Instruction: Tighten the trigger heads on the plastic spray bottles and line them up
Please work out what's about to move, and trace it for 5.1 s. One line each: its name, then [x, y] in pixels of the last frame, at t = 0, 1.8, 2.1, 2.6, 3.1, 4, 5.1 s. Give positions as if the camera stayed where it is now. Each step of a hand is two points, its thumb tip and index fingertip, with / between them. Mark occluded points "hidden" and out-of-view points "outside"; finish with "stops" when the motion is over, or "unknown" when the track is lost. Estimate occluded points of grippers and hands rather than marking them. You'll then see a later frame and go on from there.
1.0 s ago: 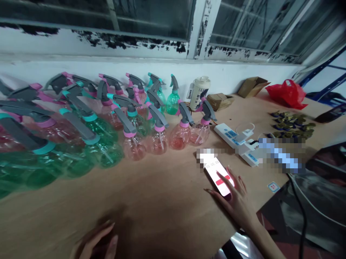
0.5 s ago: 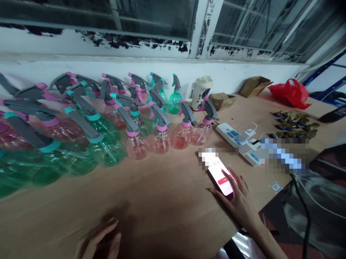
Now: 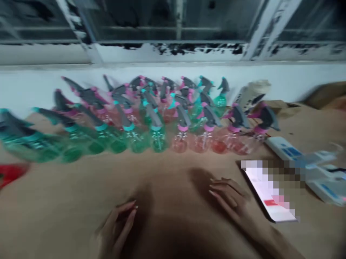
green spray bottle with grey and teal trigger: [31, 144] outside [150, 185] [162, 180] [170, 182] stops
left hand: [131, 215]/[130, 206] outside [154, 201]/[141, 179] [164, 196]/[157, 168] [171, 206]/[166, 175] [159, 180]/[163, 171] [160, 181]/[166, 169]

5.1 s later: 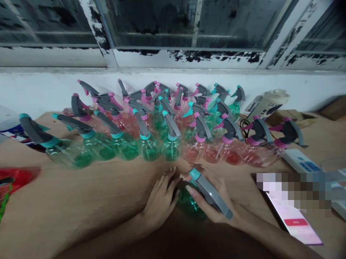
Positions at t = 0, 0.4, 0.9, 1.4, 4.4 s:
green spray bottle with grey and teal trigger: [196, 197] [196, 197] [196, 198] [196, 196] [23, 161]
left hand: [176, 190]/[181, 178] [177, 191]/[182, 178] [178, 191]/[182, 179] [177, 192]/[182, 179] [27, 173]/outside
right hand: [192, 190]/[185, 181] [192, 191]/[183, 175] [195, 192]/[185, 178] [191, 189]/[183, 173] [120, 200]/[115, 191]

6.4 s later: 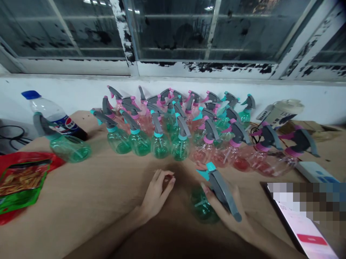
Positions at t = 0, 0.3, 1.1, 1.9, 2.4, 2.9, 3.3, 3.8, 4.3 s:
green spray bottle with grey and teal trigger: [208, 199] [205, 195] [196, 190] [198, 192] stops
right hand: [205, 186]/[199, 173] [200, 183]/[193, 173] [191, 180]/[187, 180] [190, 183]/[185, 177] [191, 182]/[188, 180] unknown

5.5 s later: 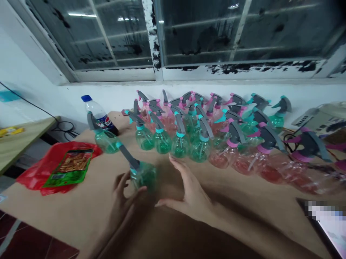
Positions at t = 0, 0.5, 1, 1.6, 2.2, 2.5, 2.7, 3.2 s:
green spray bottle with grey and teal trigger: [141, 173] [128, 154] [119, 141] [123, 139] [120, 137] stops
right hand: [159, 205]/[171, 159] [168, 208]/[169, 207] [173, 206]/[171, 204] [173, 203]/[170, 201] [193, 189]/[193, 183] [198, 190]/[198, 184] [201, 193]/[200, 188] [199, 188]/[199, 184]

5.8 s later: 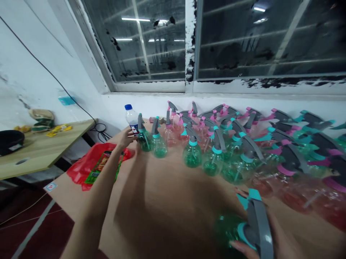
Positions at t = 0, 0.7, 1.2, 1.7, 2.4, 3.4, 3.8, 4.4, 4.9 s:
green spray bottle with grey and teal trigger: [240, 231] [238, 229] [236, 228] [239, 224] [276, 229] [286, 218] [285, 215] [289, 215] [286, 214]

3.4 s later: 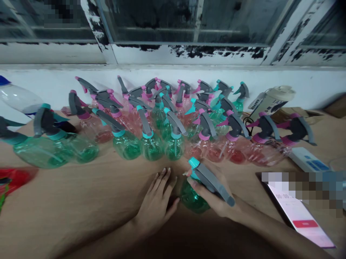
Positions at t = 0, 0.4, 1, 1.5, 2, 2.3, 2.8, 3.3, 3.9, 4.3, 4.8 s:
green spray bottle with grey and teal trigger: [197, 191] [197, 189] [198, 190] [197, 188] [199, 190] [198, 188] [198, 187] [198, 187] [197, 188] [197, 190] [156, 213]
right hand: [194, 181]/[188, 177] [196, 184]/[182, 170] [188, 182]/[187, 176] [191, 177]/[185, 162] [190, 180]/[190, 177] [190, 176]/[184, 163] [191, 174]/[187, 167] [189, 178]/[184, 162] [189, 177]/[186, 171] [186, 184]/[185, 167] [134, 222]/[138, 181]

